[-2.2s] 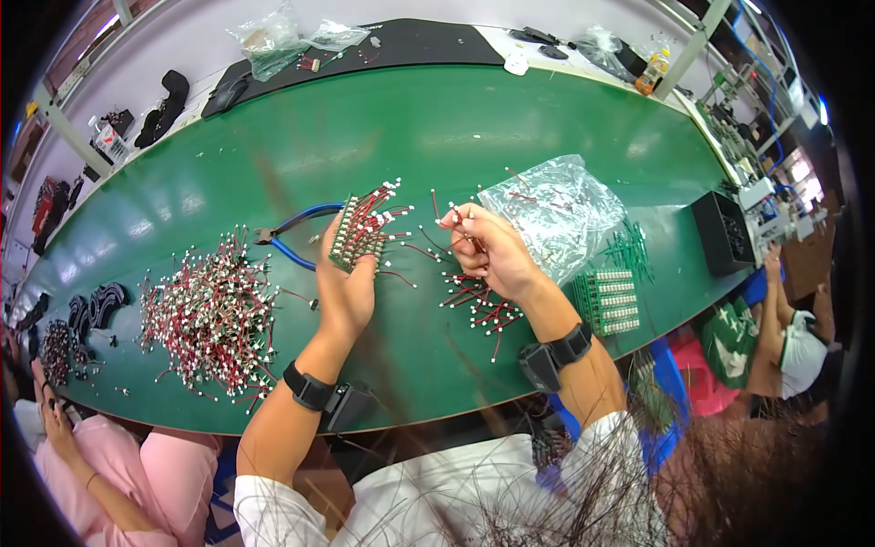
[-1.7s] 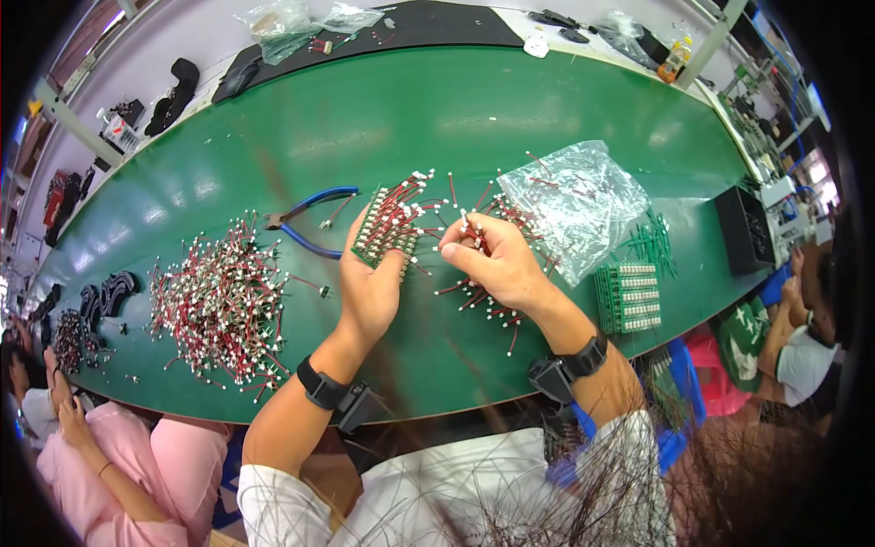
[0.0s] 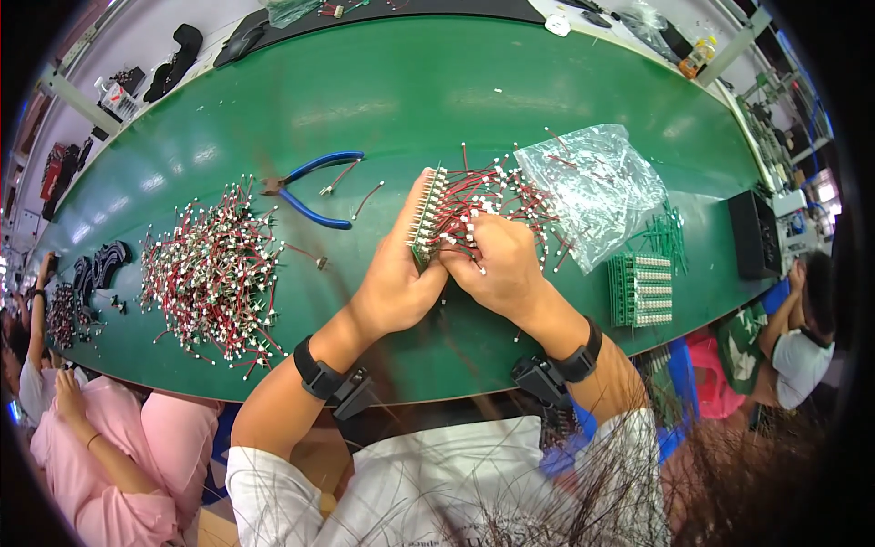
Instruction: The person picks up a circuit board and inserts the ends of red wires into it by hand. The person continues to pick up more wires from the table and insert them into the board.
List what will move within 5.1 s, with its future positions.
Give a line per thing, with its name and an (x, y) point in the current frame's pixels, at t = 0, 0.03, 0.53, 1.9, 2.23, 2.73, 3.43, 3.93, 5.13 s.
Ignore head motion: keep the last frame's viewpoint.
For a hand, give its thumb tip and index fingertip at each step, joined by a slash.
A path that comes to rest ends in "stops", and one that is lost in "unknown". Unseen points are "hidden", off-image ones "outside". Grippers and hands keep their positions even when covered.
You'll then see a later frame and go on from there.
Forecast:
green circuit board with red wires: (428, 216) (428, 216) (428, 218) (395, 198) (391, 196) (384, 195) (417, 207) (424, 211) (433, 215)
handful of red wires with white connectors: (468, 242) (468, 242) (470, 245) (454, 225) (450, 232) (441, 242) (467, 234) (469, 240) (473, 245)
left hand: (444, 255)/(427, 171) (445, 255)/(427, 172) (442, 257)/(429, 172) (414, 230)/(396, 159) (415, 229)/(413, 178) (413, 225)/(409, 180) (443, 242)/(417, 158) (444, 248)/(423, 161) (437, 254)/(426, 165)
right hand: (445, 252)/(461, 236) (444, 252)/(461, 236) (445, 253)/(463, 239) (448, 236)/(440, 235) (436, 245)/(429, 242) (426, 253)/(427, 241) (440, 228)/(448, 218) (443, 241)/(450, 226) (444, 242)/(445, 227)

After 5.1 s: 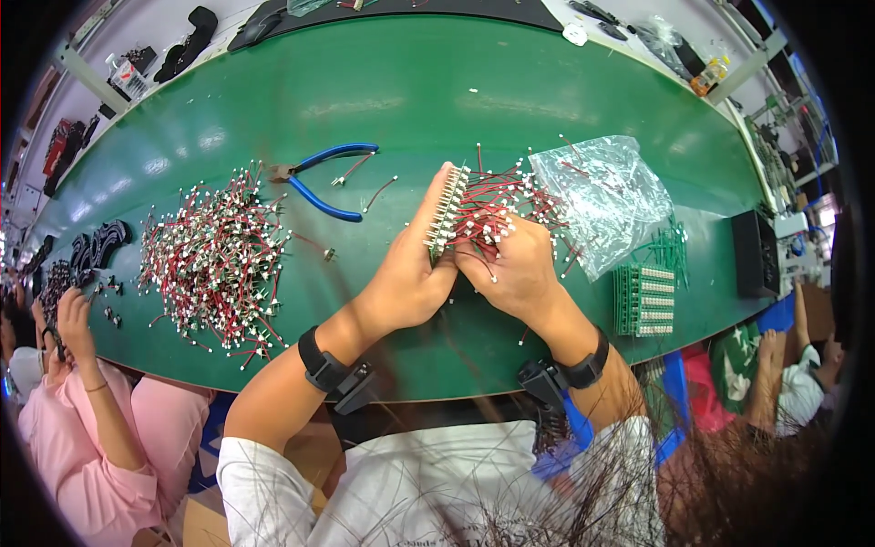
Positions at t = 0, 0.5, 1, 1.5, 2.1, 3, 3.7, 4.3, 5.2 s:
green circuit board with red wires: (447, 213) (446, 215) (446, 213) (440, 211) (396, 183) (409, 191) (421, 196) (435, 206) (434, 206)
handful of red wires with white connectors: (485, 246) (485, 248) (486, 248) (480, 244) (475, 232) (463, 246) (476, 241) stops
left hand: (447, 253)/(443, 163) (449, 253)/(446, 167) (451, 253)/(449, 166) (446, 246)/(443, 165) (413, 216)/(393, 145) (427, 227)/(406, 151) (437, 230)/(418, 152) (468, 245)/(434, 155) (464, 245)/(433, 158)
right hand: (457, 241)/(459, 226) (458, 245)/(461, 230) (456, 245)/(457, 228) (457, 238)/(456, 225) (459, 235)/(461, 221) (450, 257)/(446, 249) (452, 237)/(450, 227) stops

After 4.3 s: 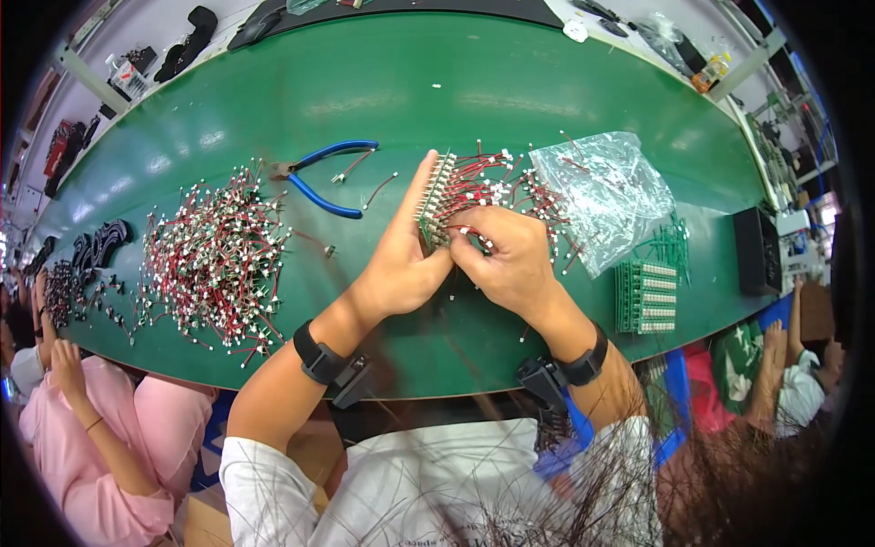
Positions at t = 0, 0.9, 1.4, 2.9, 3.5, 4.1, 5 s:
green circuit board with red wires: (436, 201) (435, 201) (443, 204) hidden (417, 182) (441, 195) (440, 195)
handful of red wires with white connectors: (477, 239) (479, 241) (480, 244) (482, 222) (467, 233) stops

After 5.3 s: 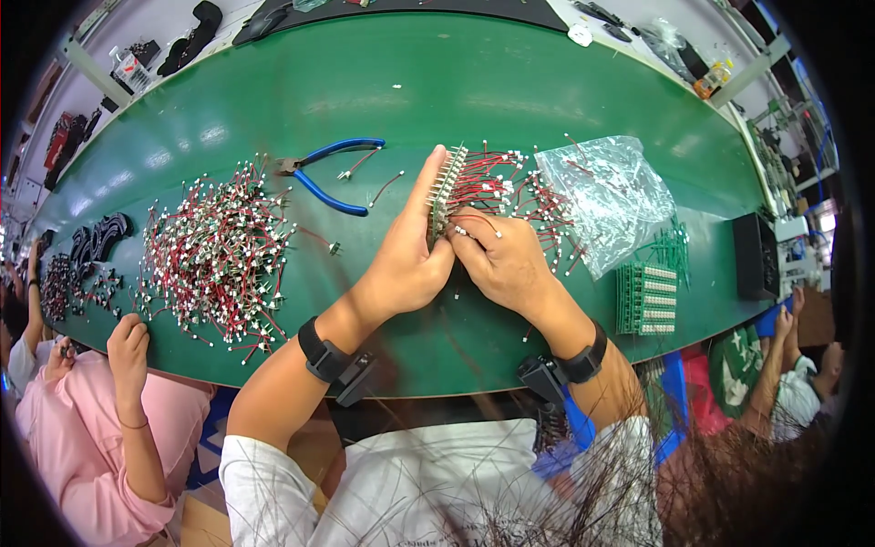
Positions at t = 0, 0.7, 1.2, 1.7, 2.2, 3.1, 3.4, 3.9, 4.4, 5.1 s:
green circuit board with red wires: (446, 196) (455, 195) (423, 185) (407, 175) (448, 196) (453, 197) (454, 198) (460, 196) (443, 192) (419, 187)
handful of red wires with white connectors: (468, 232) (465, 237) (474, 227) (466, 233) (478, 237) (481, 245) (479, 246) (474, 246) (473, 235) (489, 201)
left hand: (444, 235)/(437, 149) (438, 239)/(446, 153) (428, 226)/(413, 145) (420, 212)/(395, 135) (443, 233)/(438, 150) (467, 242)/(442, 146) (461, 242)/(441, 152) (446, 240)/(452, 154) (445, 229)/(435, 144) (434, 219)/(435, 176)
right hand: (455, 237)/(456, 227) (458, 240)/(456, 233) (463, 230)/(466, 214) (459, 235)/(454, 231) (455, 236)/(459, 229) (460, 237)/(462, 232) (460, 238)/(462, 234) (459, 241)/(461, 235) (457, 229)/(462, 225) (492, 209)/(484, 209)

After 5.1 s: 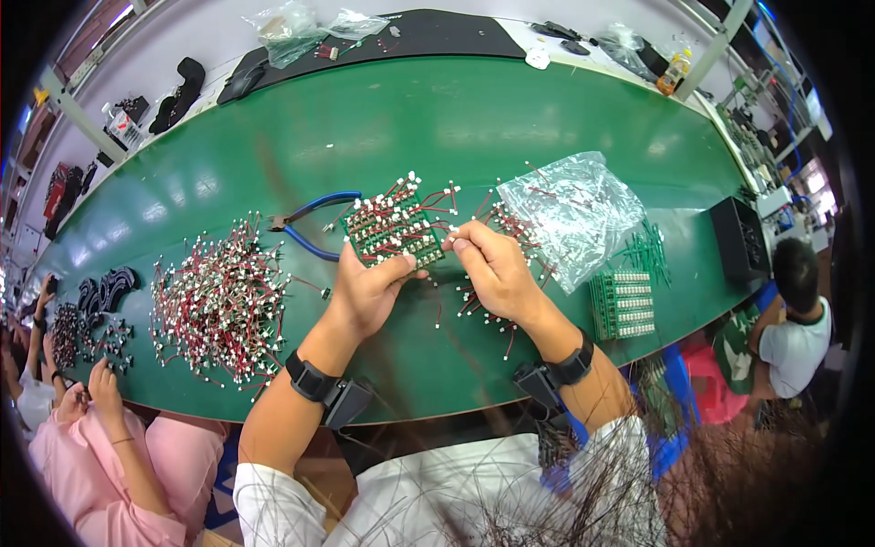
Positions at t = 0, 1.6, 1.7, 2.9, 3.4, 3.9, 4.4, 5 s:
green circuit board with red wires: (392, 232) (406, 244) (402, 242) (385, 236) (371, 226) (388, 235) (401, 242) (414, 247)
handful of red wires with white connectors: (455, 237) (466, 254) (465, 253) (464, 244) (457, 244) (457, 250) (456, 262) (458, 269)
left hand: (408, 259)/(405, 221) (430, 275)/(413, 212) (430, 270)/(411, 213) (410, 258)/(395, 209) (396, 244)/(387, 211) (410, 260)/(389, 204) (430, 263)/(399, 205) (425, 277)/(407, 206)
right hand: (458, 243)/(452, 245) (446, 257)/(449, 238) (448, 252)/(451, 236) (454, 245)/(453, 230) (457, 249)/(450, 233) (443, 249)/(444, 242) (445, 256)/(442, 249) (446, 269)/(437, 251)

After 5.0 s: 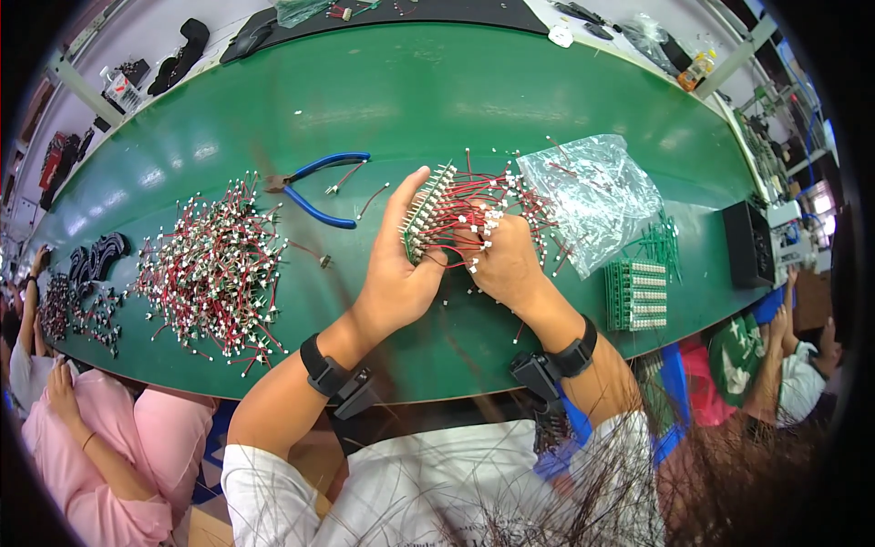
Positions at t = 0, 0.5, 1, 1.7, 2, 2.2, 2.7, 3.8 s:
green circuit board with red wires: (428, 215) (433, 214) (439, 217) (374, 185) (387, 192) (403, 199) (423, 213) (420, 213)
handful of red wires with white connectors: (473, 242) (475, 243) (476, 245) (459, 216) (455, 230) (467, 229) (472, 240) (477, 241)
left hand: (438, 249)/(423, 170) (444, 244)/(429, 169) (438, 248)/(432, 170) (398, 201)/(374, 159) (413, 211)/(389, 161) (423, 225)/(405, 166) (457, 242)/(427, 173) (445, 243)/(423, 174)
right hand: (460, 241)/(452, 221) (454, 241)/(446, 225) (454, 238)/(445, 226) (466, 220)/(450, 205) (452, 230)/(441, 217) stops

